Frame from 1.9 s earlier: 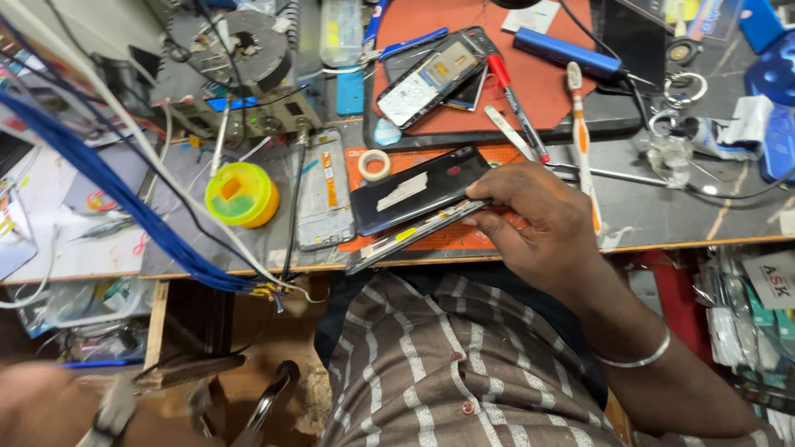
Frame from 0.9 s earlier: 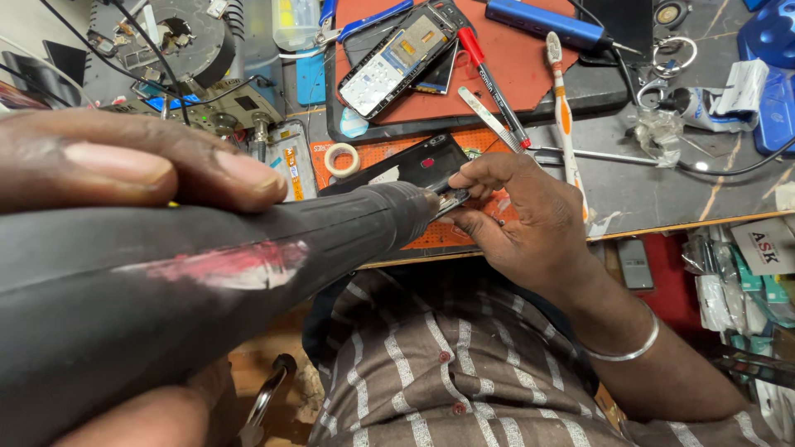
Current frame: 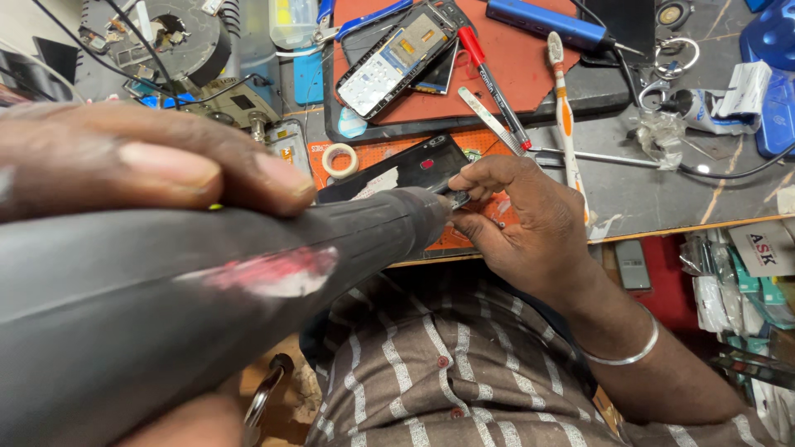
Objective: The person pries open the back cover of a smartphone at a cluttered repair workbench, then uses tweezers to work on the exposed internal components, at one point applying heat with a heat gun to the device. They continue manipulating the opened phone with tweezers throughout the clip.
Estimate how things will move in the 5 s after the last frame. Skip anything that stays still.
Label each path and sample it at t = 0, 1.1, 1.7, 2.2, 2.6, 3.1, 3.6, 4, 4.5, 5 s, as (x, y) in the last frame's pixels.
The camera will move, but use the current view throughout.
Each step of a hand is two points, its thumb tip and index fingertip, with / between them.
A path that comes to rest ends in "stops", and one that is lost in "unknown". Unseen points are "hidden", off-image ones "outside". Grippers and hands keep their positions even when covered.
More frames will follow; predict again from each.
black heat gun: (180, 298) hidden hidden (220, 352) (200, 335) (171, 335) outside outside (22, 144) (83, 160)
opened smartphone body with yellow sticker: (452, 200) (399, 245) (394, 245) (452, 211) (454, 211) (423, 224) (406, 225) (406, 221) (405, 230) (399, 236)
left hand: (165, 192)/(231, 192) (19, 365)/(14, 333) (29, 354)/(22, 331) (112, 289)/(105, 271) (118, 268)/(109, 255) (84, 274)/(75, 263) outside outside (35, 175)/(65, 161) (197, 324)/(153, 282)
right hand: (445, 218)/(466, 175) (455, 212)/(467, 196) (449, 221)/(464, 198) (450, 217)/(461, 196) (451, 218)/(464, 196) (451, 218)/(466, 191) (465, 203)/(471, 168) (465, 201)/(468, 168) (464, 205)/(471, 171) (466, 210)/(473, 182)

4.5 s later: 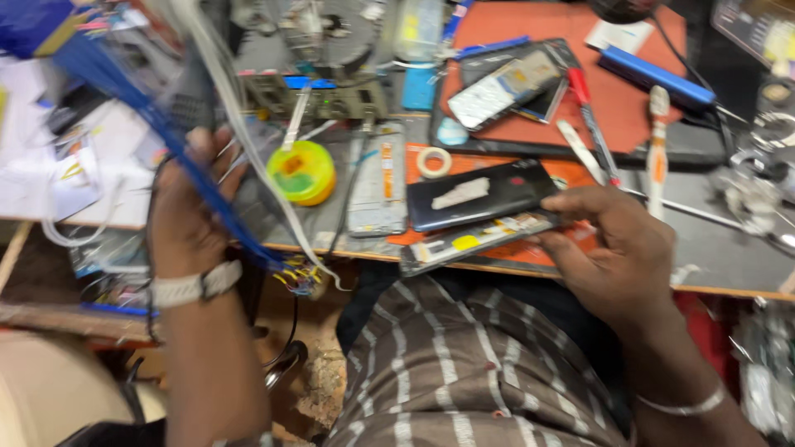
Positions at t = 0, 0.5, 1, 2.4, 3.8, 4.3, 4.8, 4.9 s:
black heat gun: (196, 97) (245, 121) stops
long metal pry tool: (698, 214) (698, 214) (698, 214) (709, 194) (706, 265) (703, 267) (700, 255) (707, 261)
left hand: (189, 124)/(206, 119) (301, 274)/(270, 231) (465, 275)/(456, 241) (470, 269)/(452, 236) stops
right hand: (542, 230)/(557, 200) (545, 234)/(560, 208) (568, 234)/(592, 204) (750, 233)/(752, 202) (617, 253)/(607, 236) (599, 250)/(597, 231) (603, 250)/(597, 229) (594, 252)/(592, 232)

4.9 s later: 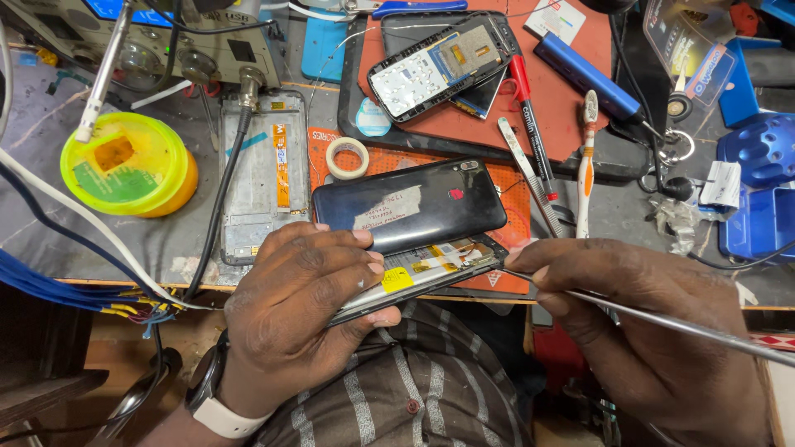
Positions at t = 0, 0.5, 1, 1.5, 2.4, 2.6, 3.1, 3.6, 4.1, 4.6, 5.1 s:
long metal pry tool: (665, 322) (661, 294) (660, 340) (684, 314) (683, 336) (690, 339) (681, 343) (683, 340) (685, 346) (695, 315) (677, 351)
right hand: (543, 299)/(543, 277) (546, 288)/(545, 269) (538, 299)/(540, 273) (548, 286)/(555, 271) (537, 299)/(538, 271) (540, 303)/(540, 274) (537, 301)/(531, 270) (544, 303)/(533, 276) (544, 309)/(533, 279) (557, 285)/(561, 260) (545, 302)/(542, 279)

